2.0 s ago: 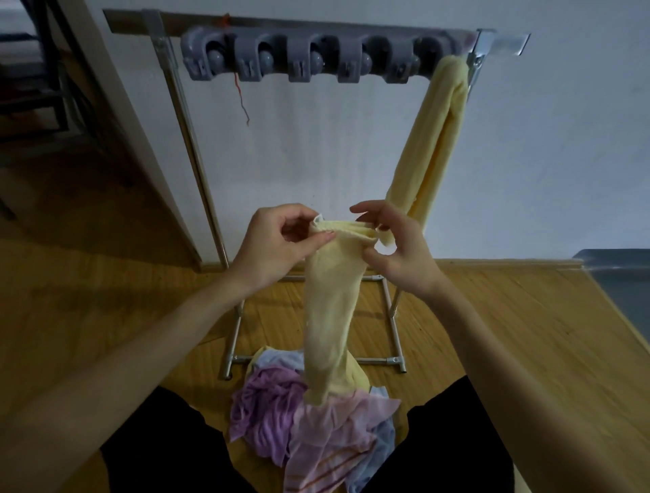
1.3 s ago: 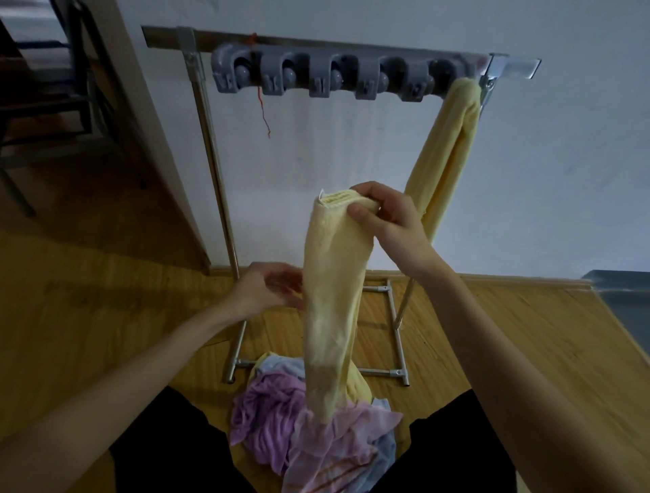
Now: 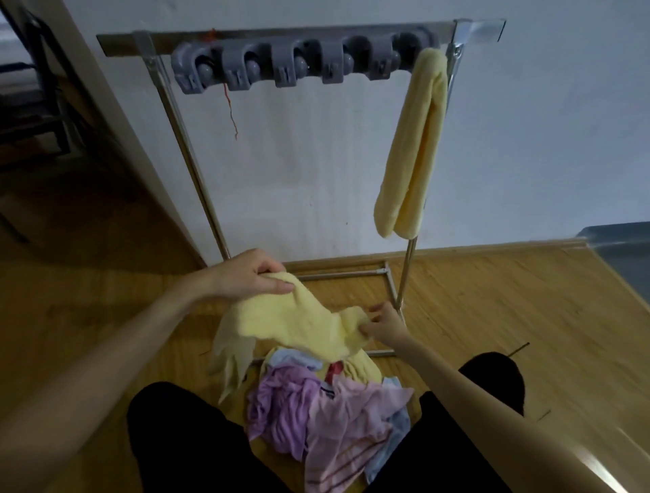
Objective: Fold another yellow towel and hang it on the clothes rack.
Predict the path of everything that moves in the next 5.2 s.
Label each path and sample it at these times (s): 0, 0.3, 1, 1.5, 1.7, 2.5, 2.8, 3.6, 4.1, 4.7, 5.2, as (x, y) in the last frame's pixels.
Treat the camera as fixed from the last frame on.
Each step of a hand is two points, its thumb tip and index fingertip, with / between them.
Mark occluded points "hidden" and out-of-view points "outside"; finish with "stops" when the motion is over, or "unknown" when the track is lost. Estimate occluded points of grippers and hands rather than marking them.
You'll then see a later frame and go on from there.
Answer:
yellow towel: (284, 313) (274, 336) (302, 317) (323, 272) (340, 266) (414, 92) (444, 33) (419, 74) (413, 85) (409, 95) (404, 100)
left hand: (297, 286)/(290, 295) (302, 296)/(299, 308) (290, 305)/(283, 307) (282, 254)/(288, 239) (291, 242)/(296, 251) (355, 102)/(374, 79) (384, 65)/(401, 39) (386, 122)/(405, 91) (379, 190)/(390, 173) (362, 220)/(367, 197) (373, 239)/(385, 207)
right hand: (361, 326)/(371, 313) (332, 345)/(320, 313) (333, 298)/(357, 310) (375, 256)/(351, 225) (401, 257)/(363, 260) (505, 92)/(467, 79) (521, 46)/(500, 25) (459, 133)/(456, 118) (443, 182)/(431, 157) (436, 214)/(425, 201) (433, 229)/(421, 214)

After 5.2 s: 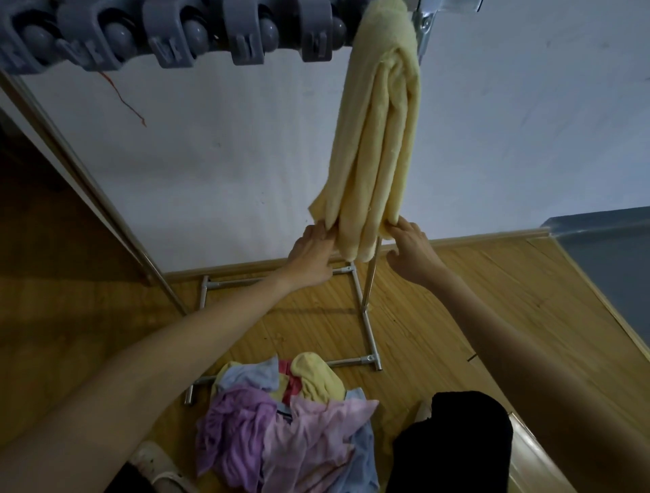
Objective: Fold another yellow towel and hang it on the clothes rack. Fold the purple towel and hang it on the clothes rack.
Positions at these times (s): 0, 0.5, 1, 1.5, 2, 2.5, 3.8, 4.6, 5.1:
yellow towel: (361, 86) (300, 215) stops
purple towel: (236, 435) (236, 435) (236, 435) (236, 435) (231, 412) (230, 413) outside outside outside
left hand: (325, 263)/(339, 223) (271, 355)/(287, 315) (228, 459)/(236, 423) (232, 405)/(235, 388) (237, 391)/(239, 392) (238, 406)/(223, 419) (291, 388)/(268, 368) (258, 402)/(257, 352) (254, 415)/(264, 387)
right hand: (395, 252)/(382, 232) (361, 349)/(349, 315) (302, 445)/(298, 417) (276, 428)/(274, 406) (266, 420)/(265, 390) (269, 384)/(266, 388) (257, 427)/(265, 418) (253, 363)/(267, 381) (272, 356)/(284, 380)

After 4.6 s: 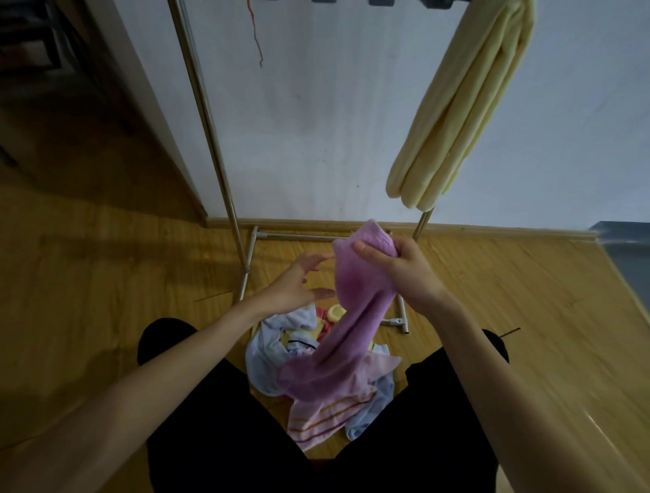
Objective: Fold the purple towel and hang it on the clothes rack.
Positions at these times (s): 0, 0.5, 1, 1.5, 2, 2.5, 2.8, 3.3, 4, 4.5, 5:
purple towel: (350, 320) (354, 316) (336, 312) (329, 312) (325, 328) (322, 333) (325, 335) (334, 333) (338, 282) (339, 288) (343, 310)
left hand: (335, 294)/(338, 257) (335, 299)/(342, 283) (306, 262)/(309, 273) (282, 236)/(297, 236) (286, 239)/(302, 243) (298, 244)/(312, 248) (291, 239)/(305, 243) (267, 260)/(269, 253) (283, 173)/(301, 174) (309, 241)/(354, 230) (315, 263)/(338, 236)
right hand: (354, 244)/(362, 260) (373, 238)/(381, 256) (390, 244)/(387, 246) (394, 259)/(397, 260) (359, 316)/(360, 316) (316, 312)/(332, 310) (328, 289)/(333, 300) (374, 270)/(371, 269) (408, 191)/(406, 177) (388, 189)/(384, 168) (353, 246)/(349, 229)

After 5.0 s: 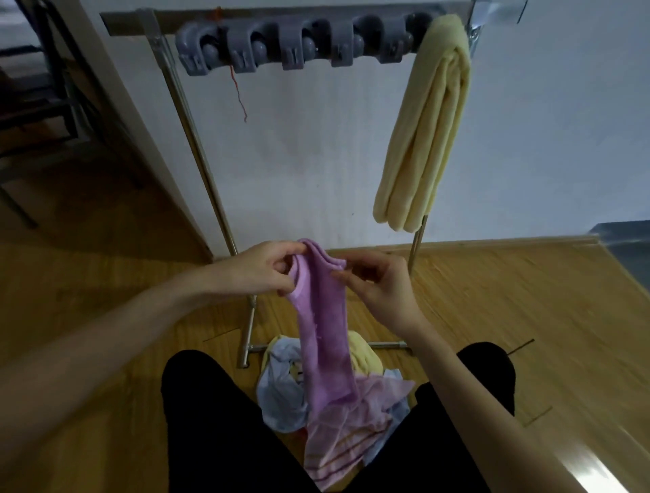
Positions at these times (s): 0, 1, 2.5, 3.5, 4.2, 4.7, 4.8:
purple towel: (325, 330) (323, 338) (309, 300) (308, 299) (319, 325) (351, 279) (357, 272)
left hand: (299, 290)/(321, 264) (325, 298)/(327, 266) (284, 307)/(289, 279) (322, 268)/(308, 280) (346, 285)/(349, 294) (314, 269)/(331, 237) (310, 257)/(328, 242)
right hand: (335, 271)/(329, 257) (333, 306)/(329, 280) (314, 191)/(311, 197) (398, 317)/(398, 322) (333, 323)/(326, 310) (396, 258)/(387, 263) (403, 251)/(384, 236)

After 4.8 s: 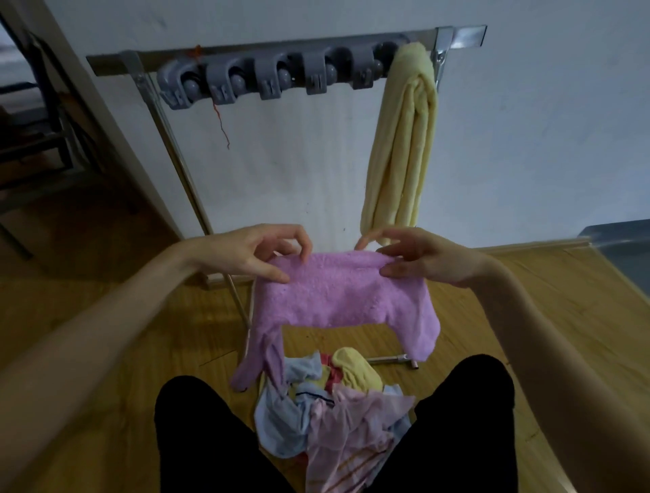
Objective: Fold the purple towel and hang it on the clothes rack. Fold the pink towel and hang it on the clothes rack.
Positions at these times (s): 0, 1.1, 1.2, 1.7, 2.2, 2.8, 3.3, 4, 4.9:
purple towel: (337, 292) (341, 65) (345, 54) (370, 54) (377, 84) (366, 140) (370, 146) (358, 226) (358, 226)
pink striped towel: (350, 435) (350, 435) (350, 435) (350, 435) (350, 435) (350, 435) (350, 435) (350, 435) (343, 405)
left hand: (290, 279)/(306, 264) (319, 106)/(302, 75) (323, 93)/(315, 48) (341, 75)/(351, 37) (349, 92)/(366, 66) (345, 173)/(340, 159) (355, 230)/(339, 226) (333, 277)/(334, 261) (337, 383)/(332, 384)
right hand: (381, 269)/(362, 254) (387, 94)/(371, 84) (387, 92)/(372, 67) (385, 107)/(380, 87) (383, 149)/(380, 140) (382, 170)/(376, 157) (362, 201)/(397, 172) (361, 257)/(361, 256) (368, 402)/(364, 385)

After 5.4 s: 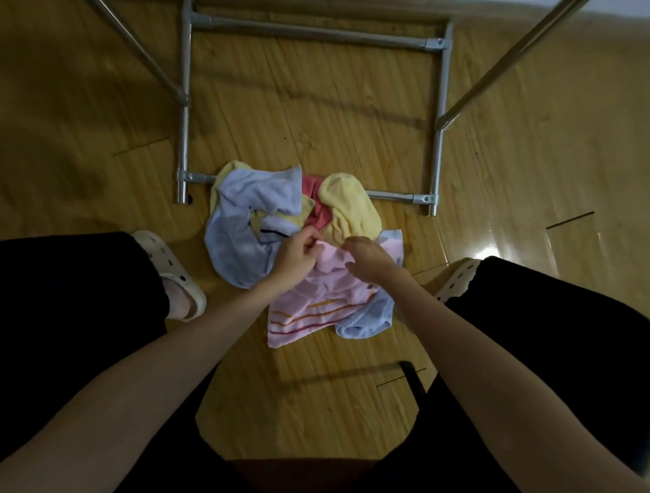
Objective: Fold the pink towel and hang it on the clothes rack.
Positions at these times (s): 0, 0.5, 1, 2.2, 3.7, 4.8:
pink striped towel: (321, 291) (307, 378) outside outside hidden hidden
left hand: (320, 246)/(318, 246) (254, 239)/(258, 242) (35, 255)/(19, 274) (290, 377)/(331, 372) unknown
right hand: (348, 263)/(343, 248) (376, 276)/(379, 274) (420, 286)/(416, 310) (315, 386)/(321, 396) unknown

